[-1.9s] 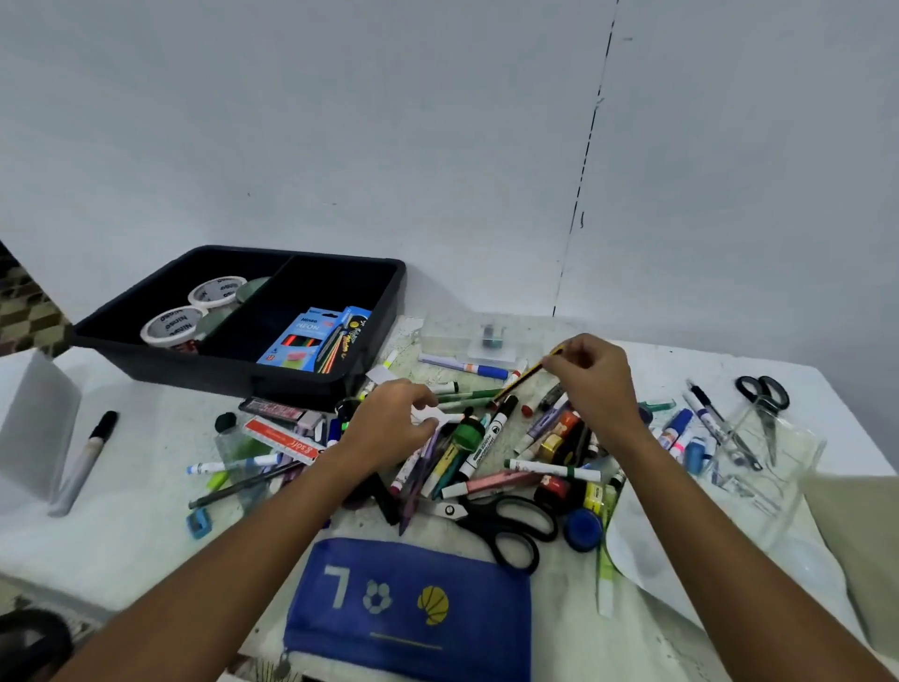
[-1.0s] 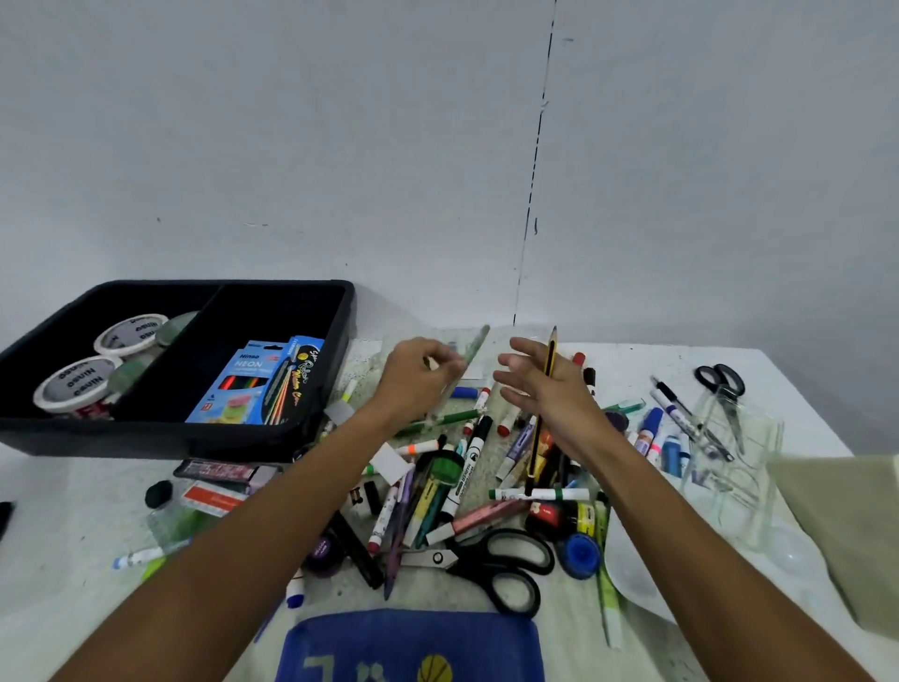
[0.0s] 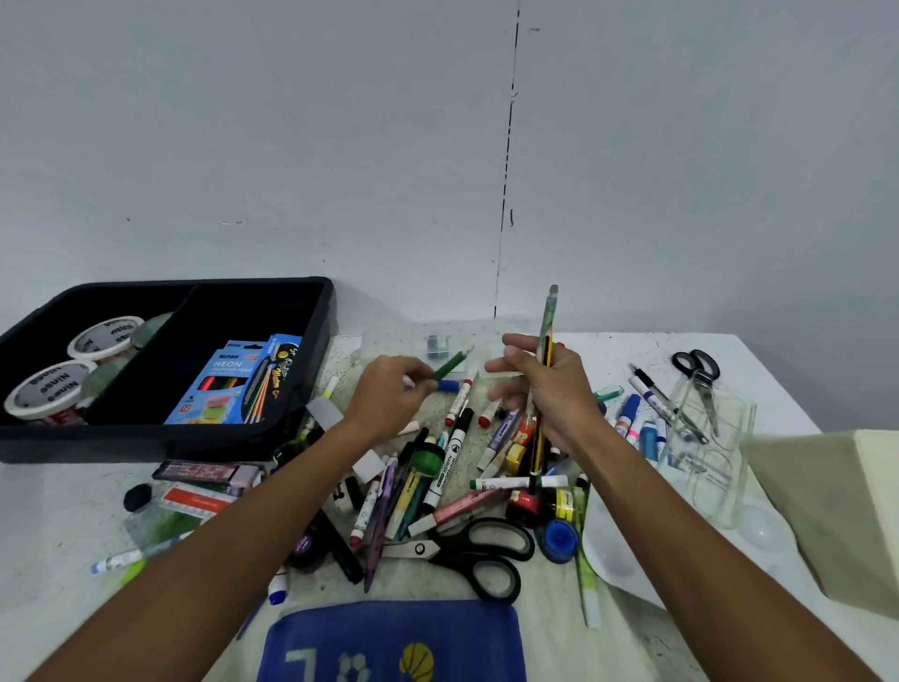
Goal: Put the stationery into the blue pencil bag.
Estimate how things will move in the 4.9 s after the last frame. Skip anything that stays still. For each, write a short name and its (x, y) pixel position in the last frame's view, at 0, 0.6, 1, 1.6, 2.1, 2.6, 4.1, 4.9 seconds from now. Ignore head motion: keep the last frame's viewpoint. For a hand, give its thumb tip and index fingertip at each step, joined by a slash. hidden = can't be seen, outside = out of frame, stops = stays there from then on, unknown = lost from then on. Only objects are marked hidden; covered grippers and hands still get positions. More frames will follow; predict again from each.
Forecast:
blue pencil bag: (392, 647) (392, 647) (392, 647) (392, 647) (392, 647) (392, 647) (377, 598) (405, 643)
yellow and black pencil: (541, 419) (479, 425) (490, 436) (504, 459) (513, 435) (481, 446) outside outside
pale green mechanical pencil: (544, 345) (488, 356) (498, 375) (504, 384) (530, 356) (477, 420) (329, 661) hidden
green pen: (444, 370) (457, 416) (465, 444) (477, 458) (484, 457) (452, 472) hidden hidden
purple pen: (379, 532) (379, 532) (374, 554) (417, 438) (489, 373) (439, 429) (293, 658) hidden
left hand: (434, 379)/(435, 374) (395, 462)/(412, 454) (374, 550)/(410, 538) (421, 417)/(414, 408) (386, 418)/(436, 435) (359, 452)/(436, 437) outside/(338, 615) outside/(367, 603)
right hand: (506, 349)/(501, 340) (454, 361)/(441, 356) (461, 379)/(448, 371) (461, 399)/(440, 378) (475, 370)/(463, 356) (413, 439)/(403, 406) (291, 681)/(247, 669) outside/(346, 621)

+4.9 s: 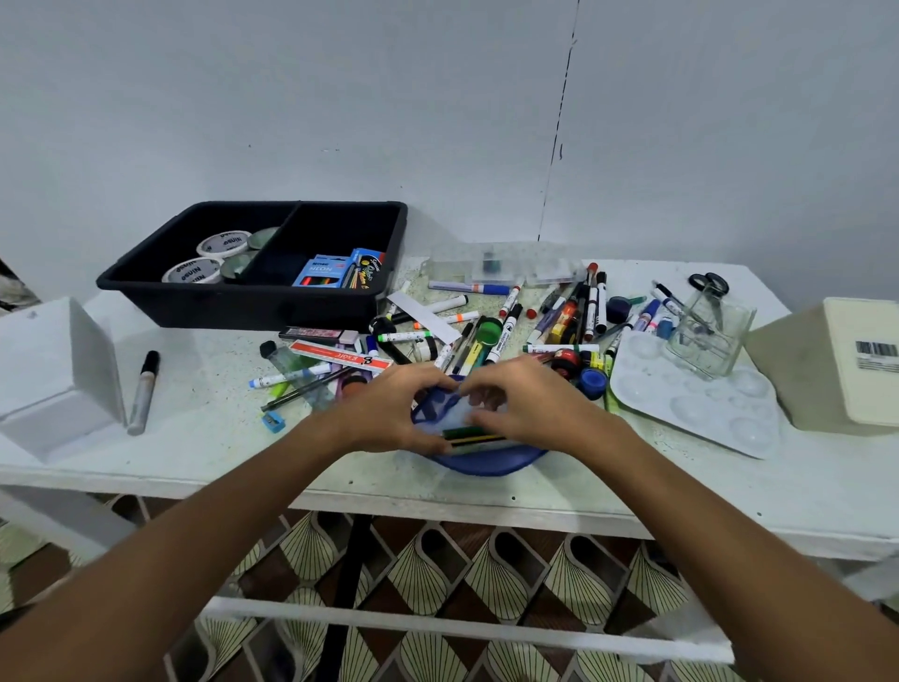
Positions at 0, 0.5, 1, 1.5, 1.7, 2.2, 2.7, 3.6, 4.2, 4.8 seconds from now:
blue pencil bag: (478, 436) (474, 436) (497, 447) (486, 441) stops
yellow and black pencil: (471, 439) (477, 429) (483, 421) (489, 412) stops
green-lidded paint jar: (489, 330) (489, 330) (489, 330) (493, 322) (526, 305) hidden hidden hidden hidden hidden
teal pen: (479, 362) (479, 362) (479, 362) (479, 362) (479, 362) (479, 362) (483, 353) (479, 272) (516, 282) (533, 281)
left hand: (456, 449)/(460, 387) (457, 463)/(464, 420) (456, 433)/(451, 417) (461, 350)/(450, 327) (456, 345)/(444, 327) (454, 340)/(441, 326) (482, 361)/(477, 350) (466, 257)/(472, 262) (456, 318)/(436, 314) (439, 314)/(426, 297)
right hand: (463, 419)/(452, 385) (496, 455)/(472, 403) (487, 392)/(484, 378) (488, 325)/(487, 304) (525, 304)/(523, 289) (506, 298)/(498, 288) (496, 319)/(489, 316) (521, 290)/(520, 292) (488, 275)/(477, 296) (510, 266)/(497, 271)

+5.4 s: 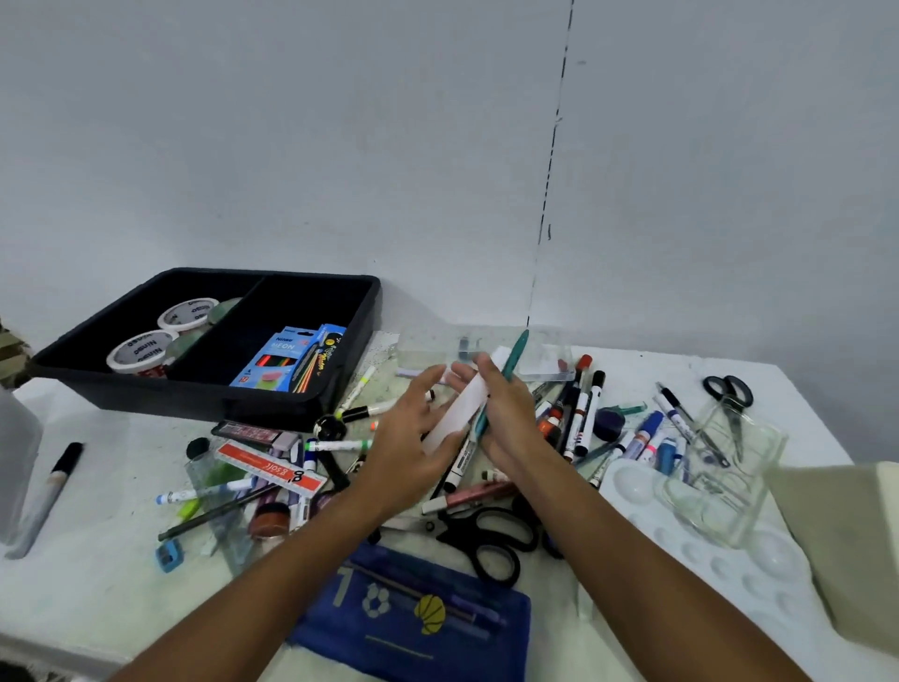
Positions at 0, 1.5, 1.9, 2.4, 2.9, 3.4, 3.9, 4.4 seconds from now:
teal pen: (499, 382) (651, 390) (539, 380) (468, 384) (448, 385) (412, 399) (413, 388) (390, 409)
white ruler: (465, 401) (613, 421) (515, 427) (448, 437) (429, 438) (395, 449) (381, 480) (371, 498)
red and white ruler: (270, 468) (270, 468) (270, 468) (276, 467) (301, 470) (370, 417) (369, 471) (361, 479)
clear grey ruler: (223, 510) (223, 510) (223, 510) (223, 510) (223, 510) (223, 510) (223, 510) (182, 567)
left hand: (467, 428)/(452, 365) (463, 460)/(462, 442) (370, 490)/(355, 457) (281, 489)/(297, 464) (308, 472)/(313, 447) (369, 434)/(347, 418) (209, 494)/(197, 503) (221, 506)/(213, 529)
right hand: (474, 357)/(465, 360) (599, 379)/(595, 363) (486, 398)/(478, 382) (413, 411)/(404, 400) (391, 416)/(381, 404) (346, 410)/(349, 408) (366, 379)/(356, 420) (327, 439)/(312, 431)

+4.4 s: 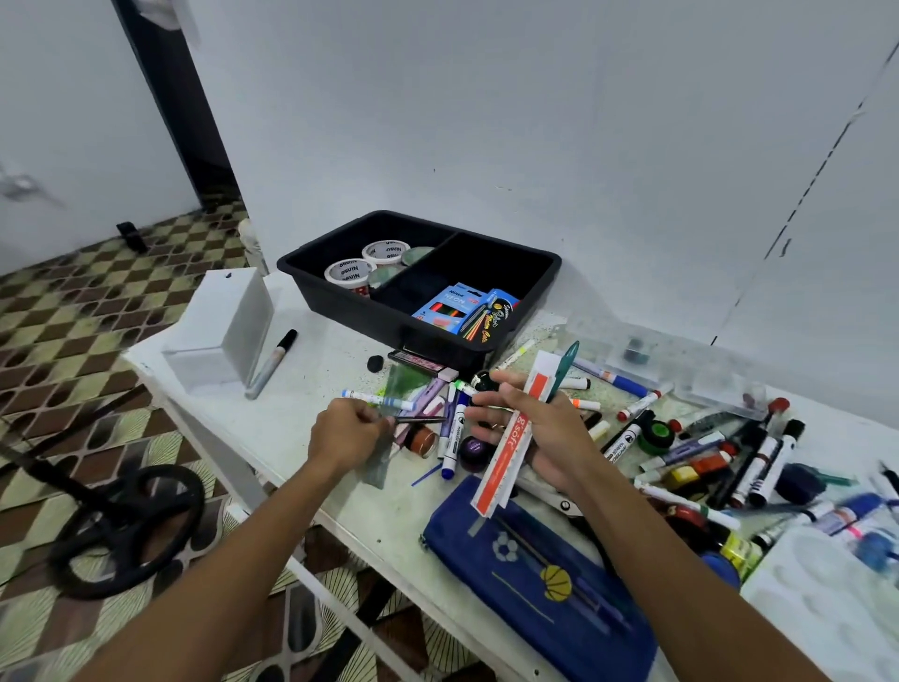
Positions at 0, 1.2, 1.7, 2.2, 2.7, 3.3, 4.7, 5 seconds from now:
blue pencil bag: (541, 579) (541, 579) (541, 579) (541, 579) (541, 579) (541, 579) (555, 565) (556, 577)
teal pen: (556, 382) (556, 380) (545, 383) (534, 378) (490, 363) (599, 368) (609, 457) (553, 503)
white ruler: (517, 457) (503, 433) (491, 433) (479, 434) (445, 415) hidden hidden (519, 453)
red and white ruler: (514, 436) (496, 416) (478, 416) (470, 413) (433, 397) hidden (564, 424) hidden
clear grey ruler: (379, 447) (483, 403) (461, 395) (450, 392) (402, 371) (525, 371) (528, 475) (487, 512)
translucent green protractor: (407, 384) (407, 384) (400, 381) (391, 378) (410, 378) (543, 390) (560, 483) hidden
left hand: (389, 415)/(380, 431) (403, 433)/(410, 414) (403, 372)/(388, 383) (383, 374)/(373, 382) (395, 383)/(386, 387) (485, 368)/(510, 395) (480, 515)/(495, 506) (496, 533)/(513, 509)
right hand: (500, 389)/(487, 378) (499, 382)/(497, 367) (491, 384)/(488, 369) (479, 377)/(479, 364) (436, 342)/(444, 344) (541, 351)/(541, 325) (529, 463)/(519, 407) (513, 526)/(489, 499)

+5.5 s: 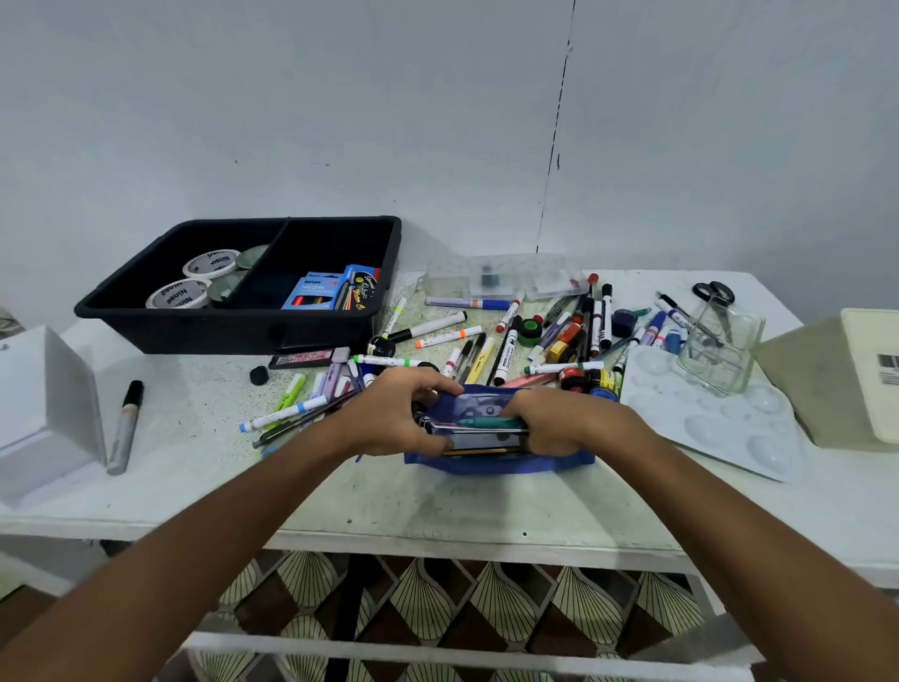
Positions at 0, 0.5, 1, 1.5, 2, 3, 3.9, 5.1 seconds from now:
blue pencil bag: (494, 439) (493, 439) (484, 435) (472, 443) (492, 468) (498, 477) (533, 472) (533, 472)
small black sharpener: (258, 375) (258, 375) (258, 375) (258, 375) (258, 375) (258, 375) (258, 375) (327, 406)
small blue sharpener: (275, 457) (275, 457) (275, 457) (275, 457) (275, 457) (275, 457) (275, 457) (281, 440)
left hand: (453, 443)/(464, 389) (454, 437)/(465, 386) (463, 446)/(462, 389) (441, 440)/(451, 424) (462, 500)/(452, 473) (476, 509)/(461, 448) (251, 447)/(242, 420) (283, 448)/(285, 430)
right hand: (526, 436)/(501, 435) (500, 454)/(512, 424) (466, 442)/(474, 395) (515, 444)/(506, 433) (494, 494)/(505, 467) (495, 470)/(479, 418) (283, 379)/(273, 373) (315, 398)/(293, 394)

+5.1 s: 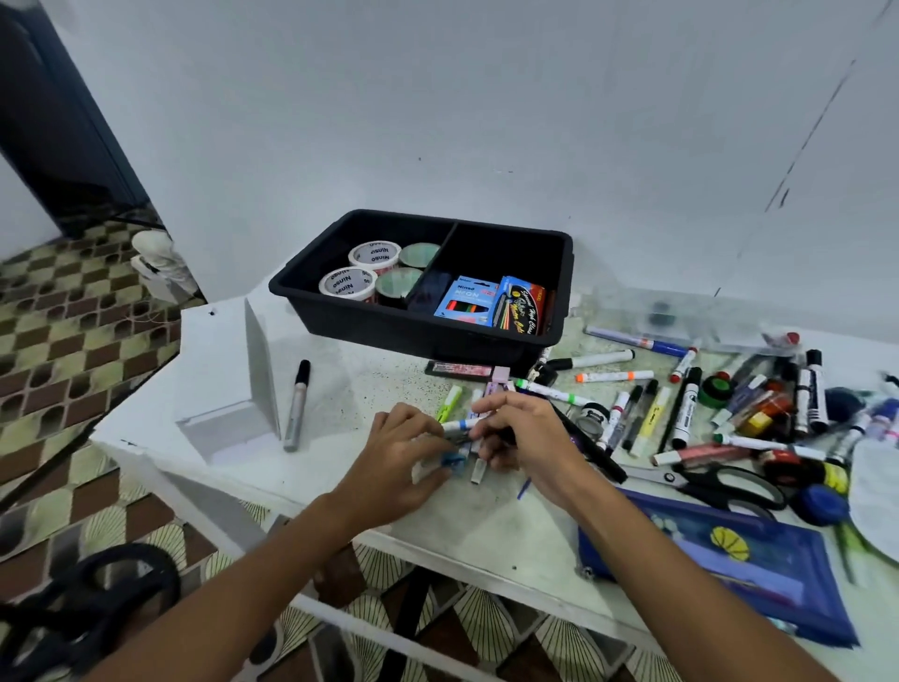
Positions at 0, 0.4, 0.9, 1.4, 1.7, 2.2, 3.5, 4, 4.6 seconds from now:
small black sharpener: (506, 436) (540, 432) (536, 431) (533, 430) (531, 429) (600, 424) hidden hidden hidden
small blue sharpener: (452, 458) (521, 423) (530, 428) (527, 426) (525, 425) (593, 426) hidden hidden hidden
pink pencil lead case: (466, 370) (466, 370) (470, 372) (469, 378) (461, 375) (563, 404) (888, 447) outside outside
left hand: (453, 468)/(453, 447) (525, 433)/(514, 419) (441, 381)/(447, 372) (434, 387)/(443, 374) (431, 390)/(435, 379) (558, 436)/(550, 421) (832, 443)/(814, 416) (782, 405)/(753, 383) (772, 412)/(742, 381)
right hand: (493, 424)/(472, 415) (522, 400)/(503, 407) (507, 408)/(513, 401) (499, 412)/(499, 400) (504, 404)/(504, 398) (598, 367)/(577, 385) (878, 402)/(873, 393) (885, 394)/(898, 382) outside

